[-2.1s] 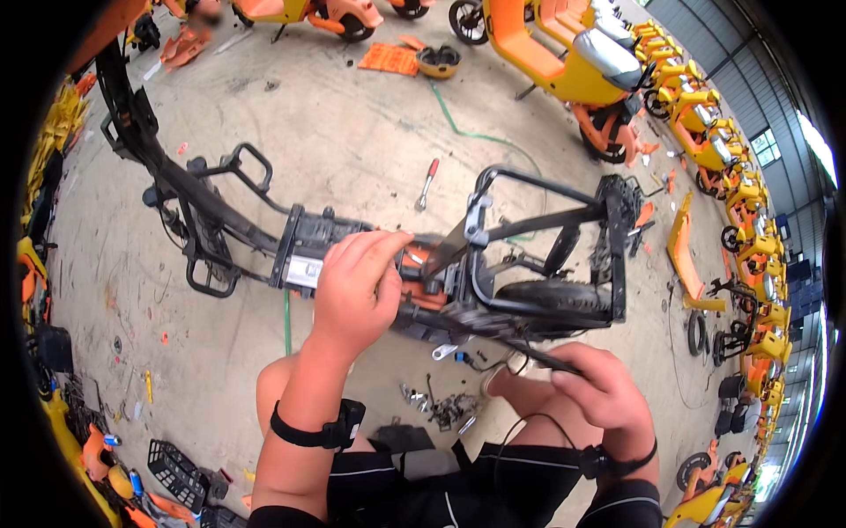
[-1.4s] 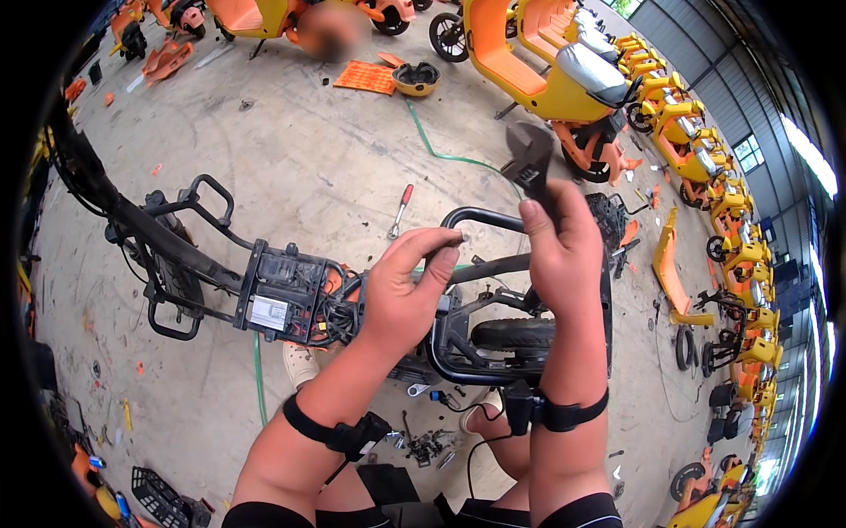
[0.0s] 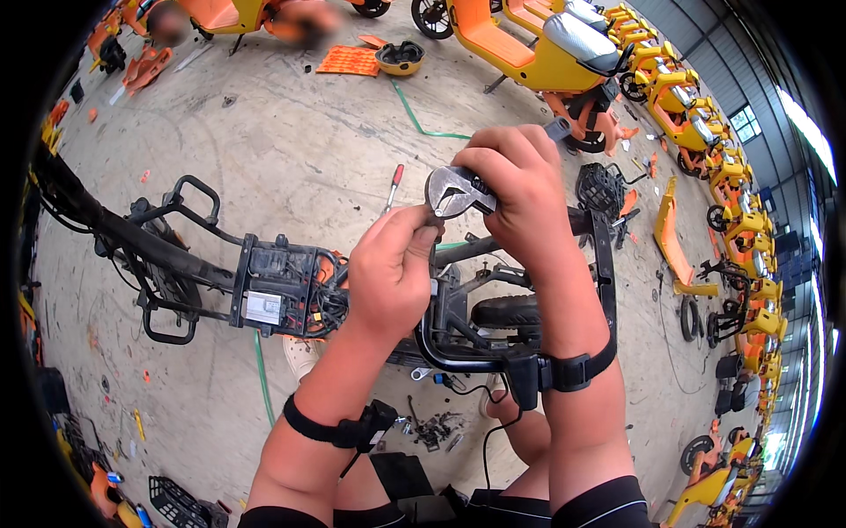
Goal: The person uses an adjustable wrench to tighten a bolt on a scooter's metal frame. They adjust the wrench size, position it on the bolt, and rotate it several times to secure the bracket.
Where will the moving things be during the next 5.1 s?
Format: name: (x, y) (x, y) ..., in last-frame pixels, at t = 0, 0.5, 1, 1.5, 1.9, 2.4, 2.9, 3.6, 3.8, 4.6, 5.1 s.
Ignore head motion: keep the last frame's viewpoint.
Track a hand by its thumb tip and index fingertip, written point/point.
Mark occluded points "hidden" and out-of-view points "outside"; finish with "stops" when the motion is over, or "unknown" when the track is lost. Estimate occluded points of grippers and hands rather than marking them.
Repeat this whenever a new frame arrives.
dark adjustable wrench: (484, 187) (470, 206) (476, 243) (473, 222) (472, 213) (478, 198) (461, 191) (474, 222) (481, 201) (461, 182) (473, 223)
small metal bolt-like bit: (436, 219) (430, 221) (449, 215) (446, 210) (442, 205) (447, 204) (446, 215) (438, 211) (440, 208) (451, 215) (445, 206)
right hand: (482, 179)/(461, 160) (478, 183)/(453, 165) (480, 266)/(474, 211) (494, 228)/(464, 191) (489, 216)/(471, 193) (484, 188)/(464, 168) (456, 177)/(442, 158) (483, 238)/(472, 200) (494, 210)/(478, 178) (450, 173)/(434, 145) (489, 231)/(474, 199)

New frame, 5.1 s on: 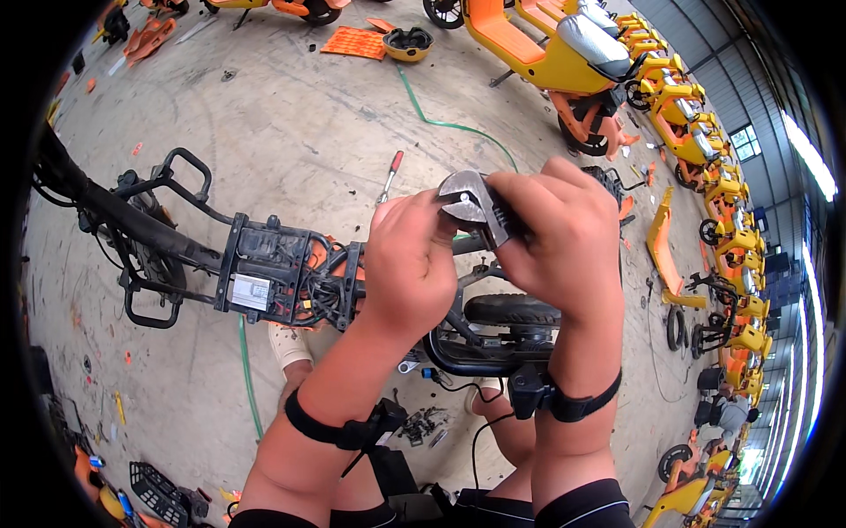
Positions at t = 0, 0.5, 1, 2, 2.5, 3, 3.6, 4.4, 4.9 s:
dark adjustable wrench: (494, 219) (499, 184) (492, 181) (498, 210) (500, 215) (492, 206) (487, 200) (520, 257) (470, 316)
small metal bolt-like bit: (464, 198) (466, 203) (467, 202) (470, 201) (453, 218) (472, 229) (471, 224) (472, 202) hidden
left hand: (448, 221)/(458, 200) (450, 212)/(461, 204) (454, 221)/(468, 213) (448, 228)/(463, 199) (442, 230)/(460, 204) (457, 218)/(469, 216) (453, 219)/(469, 212) (446, 231)/(462, 202) (454, 228)/(471, 205)
right hand: (510, 228)/(499, 193) (513, 180)/(490, 141) (482, 167)/(467, 138) (511, 208)/(489, 177) (500, 253)/(484, 193) (497, 209)/(485, 196) (498, 221)/(505, 196) (539, 336)/(527, 217) (510, 439)/(444, 373)

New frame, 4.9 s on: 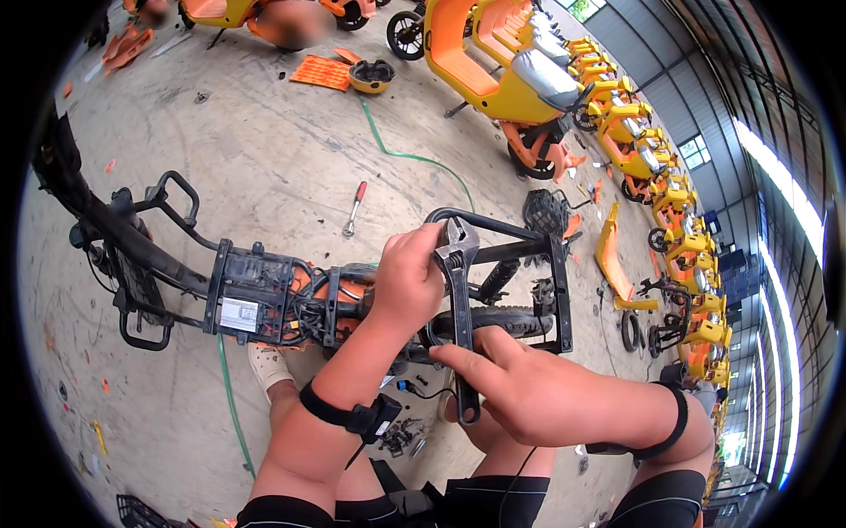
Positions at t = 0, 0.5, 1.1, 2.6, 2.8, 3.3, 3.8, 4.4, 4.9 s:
dark adjustable wrench: (460, 312) (317, 241) (469, 208) (423, 194) (459, 175) (495, 225) (481, 230) (434, 313) (490, 313)
small metal bolt-like bit: hidden hidden (451, 236) hidden hidden hidden (423, 233) (397, 258) (417, 243)
left hand: (435, 252)/(448, 233) (441, 245)/(446, 232) (431, 231)/(446, 232) (438, 247)/(451, 241) (437, 247)/(450, 241) (433, 237)/(444, 234) (413, 223)/(427, 213) (390, 237)/(399, 220) (411, 264)/(409, 236)
right hand: (498, 400)/(447, 352) (323, 272)/(349, 230) (464, 162)/(475, 164) (284, 103)/(328, 97) (413, 73)/(441, 77) (537, 157)/(533, 174) (529, 187)/(515, 204) (473, 361)/(446, 340) (525, 345)/(491, 320)

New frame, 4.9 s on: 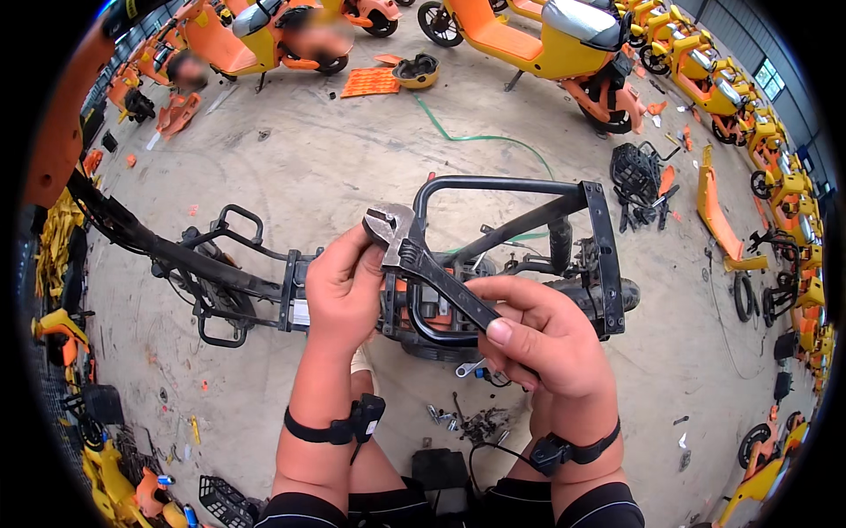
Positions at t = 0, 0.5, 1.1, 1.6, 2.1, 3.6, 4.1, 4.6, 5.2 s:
dark adjustable wrench: (447, 285) (509, 202) (505, 210) (504, 214) (493, 219) (481, 249) (491, 221) (489, 219) (489, 210)
small metal bolt-like bit: (387, 220) (370, 195) (382, 203) (387, 205) (387, 200) (396, 205) (393, 206) (403, 208) (405, 208)
left hand: (381, 242)/(380, 215) (374, 201)/(384, 189) (388, 206)/(393, 201) (391, 209)/(393, 206) (394, 206)/(401, 209) (398, 216)/(406, 205) (402, 219)/(410, 208) stops
right hand: (492, 325)/(462, 294) (512, 255)/(504, 229) (508, 247)/(503, 226) (505, 249)/(501, 228) (492, 258)/(492, 234) (537, 292)/(513, 249) (589, 225)/(582, 176) (521, 204)/(487, 209) (508, 194)/(488, 202)

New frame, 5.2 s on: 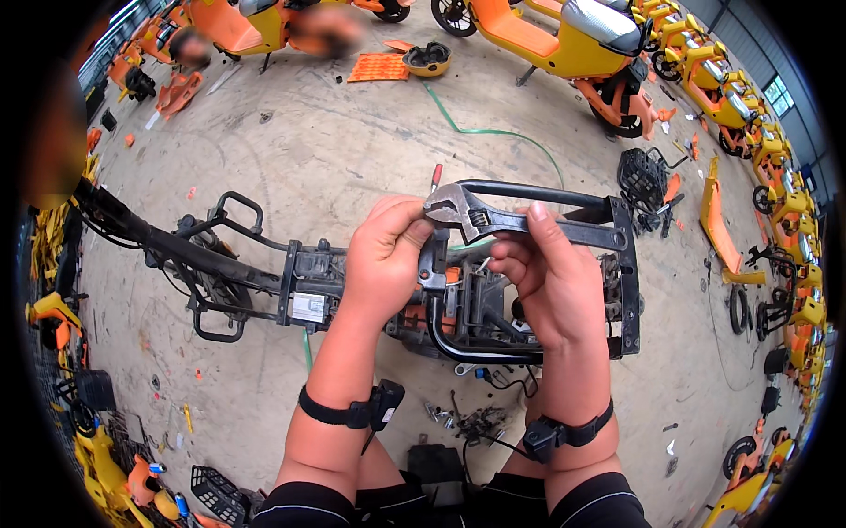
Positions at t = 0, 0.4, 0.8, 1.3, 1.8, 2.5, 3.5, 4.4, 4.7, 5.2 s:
dark adjustable wrench: (518, 223) (514, 227) (511, 283) (376, 342) (340, 123) (469, 114) (473, 119) (526, 122) (533, 124) (542, 148)
small metal bolt-like bit: (426, 211) (424, 212) (427, 203) (438, 216) (450, 229) (469, 202) (476, 204) (469, 204) (471, 204) (459, 198)
left hand: (429, 225)/(434, 210) (430, 223)/(435, 211) (427, 220)/(433, 211) (455, 235)/(449, 211) (458, 216)/(459, 213) (459, 221)/(464, 208) (465, 220)/(466, 207) (462, 219)/(463, 208) (465, 217)/(466, 205) (460, 207)/(463, 199)
right hand: (540, 208)/(518, 213) (541, 215)/(516, 211) (493, 303)/(519, 245) (401, 316)/(372, 289) (335, 140)/(354, 136) (450, 77)/(439, 78) (453, 74)/(435, 75) (506, 36)/(527, 71) (527, 31)/(539, 83) (582, 51)/(557, 95)

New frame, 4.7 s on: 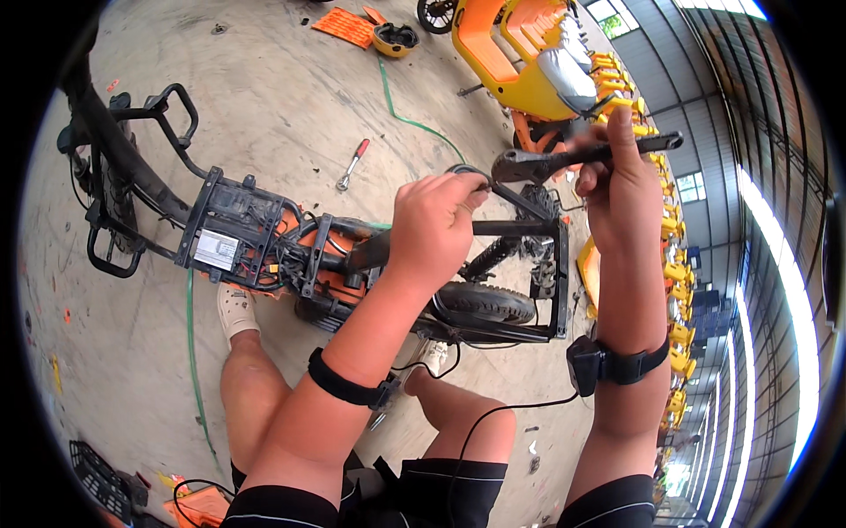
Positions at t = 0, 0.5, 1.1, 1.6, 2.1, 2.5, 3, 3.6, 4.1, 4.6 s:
dark adjustable wrench: (579, 156) (579, 174) (586, 169) (578, 165) (564, 159) (559, 166) (566, 174) (583, 165) (585, 157) (569, 140)
small metal bolt-like bit: (484, 187) (477, 179) (462, 172) (460, 170) (460, 170) (449, 178) hidden hidden hidden hidden
left hand: (474, 197)/(478, 187) (480, 187)/(476, 181) (465, 184)/(464, 179) (462, 182)/(461, 177) (462, 181)/(462, 176) (461, 182)/(462, 175) (473, 181)/(470, 167) (474, 191)/(470, 138) (476, 193)/(479, 143) (484, 188)/(486, 165)
right hand: (623, 110)/(590, 132) (645, 142)/(602, 147) (646, 126)/(601, 142) (642, 122)/(595, 126) (605, 131)/(580, 131) (600, 142)/(578, 139) (597, 153)/(582, 151) (579, 139)/(563, 144) (544, 155)/(542, 147) (510, 179)/(514, 156)

